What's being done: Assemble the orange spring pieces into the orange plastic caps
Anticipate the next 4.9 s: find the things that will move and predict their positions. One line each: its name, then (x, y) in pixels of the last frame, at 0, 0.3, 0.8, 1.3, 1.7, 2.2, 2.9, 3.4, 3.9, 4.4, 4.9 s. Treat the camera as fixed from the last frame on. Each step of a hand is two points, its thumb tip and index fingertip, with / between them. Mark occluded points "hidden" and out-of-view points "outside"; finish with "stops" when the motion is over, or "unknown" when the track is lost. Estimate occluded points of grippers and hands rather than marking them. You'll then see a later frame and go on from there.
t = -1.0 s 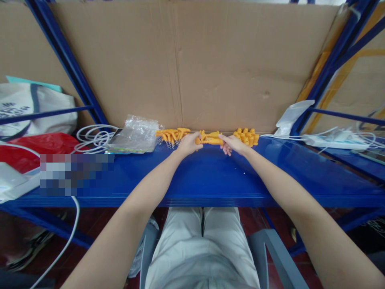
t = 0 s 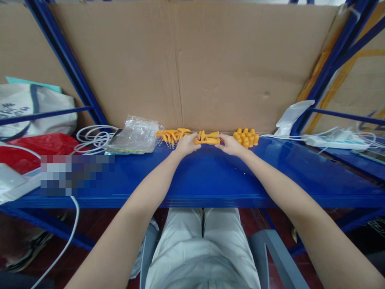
orange T-handle corkscrew: (199, 141) (199, 141) (199, 142) (199, 136) (215, 124) (214, 128) (213, 130) stops
orange plastic cap: (214, 141) (214, 141) (215, 144) (214, 138) (227, 126) (226, 127) (223, 134) stops
left hand: (198, 145)/(198, 139) (198, 145)/(198, 139) (198, 146)/(199, 141) (197, 141)/(199, 128) (190, 142)/(190, 131) (190, 148)/(189, 142) (188, 148)/(190, 145) (184, 148)/(188, 140) (182, 147)/(182, 137) (177, 142)/(178, 138) (177, 141)/(182, 140)
right hand: (214, 145)/(212, 138) (214, 145)/(212, 139) (212, 147)/(214, 147) (214, 144)/(215, 140) (227, 130)/(228, 125) (226, 130)/(227, 127) (225, 138)/(225, 137) (230, 139)/(229, 136) (233, 135)/(229, 135) (235, 136)/(232, 134) (232, 134)/(232, 131)

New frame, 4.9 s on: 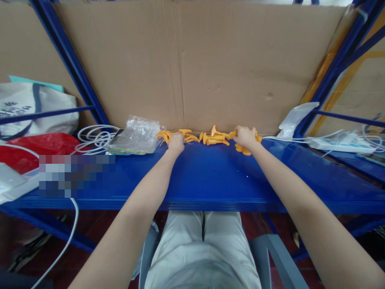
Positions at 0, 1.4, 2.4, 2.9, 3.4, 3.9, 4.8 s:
orange T-handle corkscrew: (177, 139) (197, 145) (204, 142) stops
orange plastic cap: (236, 133) (224, 146) (219, 145) (219, 142) stops
left hand: (178, 142)/(184, 140) (193, 146)/(195, 143) (202, 144)/(204, 141) stops
right hand: (234, 135)/(234, 133) (225, 150)/(221, 145) (219, 148)/(214, 142) (221, 147)/(219, 139) (221, 139)/(221, 143) (220, 134)/(220, 145) (219, 146)/(220, 140)

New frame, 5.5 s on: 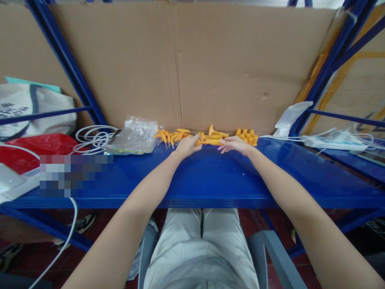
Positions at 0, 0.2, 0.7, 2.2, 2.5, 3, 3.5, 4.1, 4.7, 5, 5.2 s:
orange T-handle corkscrew: (200, 142) (200, 142) (199, 142) (201, 142) (202, 144) (206, 144) (201, 142) (202, 143) (200, 141) (201, 137) (213, 133)
orange plastic cap: (215, 142) (215, 142) (214, 141) (216, 142) (217, 145) (219, 146) (216, 142) (218, 145) (216, 143) (217, 140) (226, 135)
left hand: (199, 145)/(200, 140) (199, 144)/(200, 140) (198, 144)/(199, 139) (200, 145)/(201, 139) (202, 147)/(203, 144) (205, 147)/(208, 141) (201, 145)/(202, 140) (201, 145)/(203, 140) (199, 145)/(200, 140) (199, 141)/(198, 130) (186, 138)/(185, 126)
right hand: (216, 139)/(218, 146) (216, 137)/(217, 145) (215, 139)/(219, 145) (215, 145)/(214, 144) (216, 146)/(215, 144) (219, 146)/(219, 145) (216, 144)/(217, 142) (213, 148)/(216, 148) (215, 147)/(210, 141) (218, 143)/(214, 137) (225, 137)/(223, 132)

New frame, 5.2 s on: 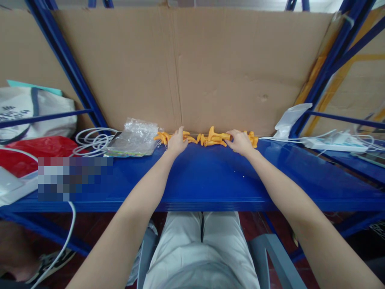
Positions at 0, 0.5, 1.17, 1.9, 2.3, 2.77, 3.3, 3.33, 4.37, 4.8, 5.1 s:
orange T-handle corkscrew: (213, 135) (222, 126) (221, 129) (219, 131) (208, 131) (201, 137) stops
orange plastic cap: (226, 136) (233, 132) (232, 134) (230, 136) (219, 132) (213, 135) hidden hidden hidden hidden hidden
orange T-handle corkscrew: hidden (172, 141) (177, 138) (191, 149) (193, 155) (194, 155) (193, 154) (194, 154) (195, 155) (198, 149) (198, 148)
orange plastic cap: hidden hidden hidden hidden hidden hidden hidden hidden (232, 144) (225, 146) (223, 145)
left hand: (186, 140)/(185, 128) (176, 147)/(178, 142) (175, 136)/(178, 135) (197, 143)/(196, 142) (199, 153)/(200, 153) (200, 153)/(200, 153) (199, 153)/(200, 153) (199, 153)/(200, 153) (193, 157)/(192, 156) (196, 151)/(197, 147) (196, 151)/(198, 147)
right hand: (225, 139)/(223, 134) (233, 135)/(232, 129) (231, 136)/(230, 131) (229, 137)/(227, 131) (218, 134)/(216, 129) (218, 134)/(214, 133) (232, 136)/(229, 132) (234, 136)/(231, 132) (226, 147)/(230, 146) (226, 150)/(222, 146) (221, 149)/(216, 145)

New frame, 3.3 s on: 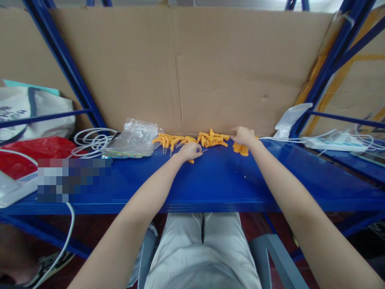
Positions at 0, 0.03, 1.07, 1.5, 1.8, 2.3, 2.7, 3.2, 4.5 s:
orange T-handle corkscrew: (194, 154) (194, 154) (195, 155) (199, 149) (198, 149) (198, 148) (200, 145) stops
orange plastic cap: hidden hidden (232, 145) (226, 147) (223, 145) (222, 145) (217, 147) (217, 146) (215, 144)
left hand: (200, 153)/(200, 153) (200, 153)/(200, 153) (194, 157)/(192, 156) (197, 151)/(197, 148) (197, 151)/(198, 147) (197, 151)/(197, 147) (199, 149)/(201, 141) stops
right hand: (232, 137)/(230, 132) (234, 136)/(232, 132) (227, 147)/(230, 146) (226, 150)/(222, 146) (221, 149)/(216, 145) (222, 149)/(216, 144) (216, 150)/(209, 146) (215, 149)/(209, 143) (216, 139)/(220, 146)

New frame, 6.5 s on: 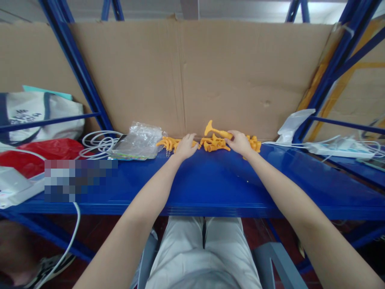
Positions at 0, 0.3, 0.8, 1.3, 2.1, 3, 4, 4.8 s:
orange T-handle corkscrew: (210, 128) (209, 127) (202, 134) (201, 138) stops
orange plastic cap: (226, 135) (223, 131) (213, 135) stops
orange T-handle corkscrew: hidden (193, 144) (193, 146) (196, 149) (197, 149) (197, 149) (200, 156) (201, 155)
orange plastic cap: hidden hidden hidden hidden hidden (245, 143) (230, 152) (221, 153)
left hand: (196, 144)/(196, 135) (189, 151)/(192, 146) (187, 151)/(188, 148) (192, 154)/(193, 153) (192, 151)/(191, 150) (201, 142)/(199, 142) (199, 159)/(196, 160) (199, 157)/(200, 155)
right hand: (225, 139)/(224, 133) (223, 135)/(222, 133) (214, 137)/(213, 136) (212, 138)/(211, 134) (226, 137)/(225, 131) (244, 145)/(242, 141) (227, 159)/(227, 156) (224, 155)/(218, 153)

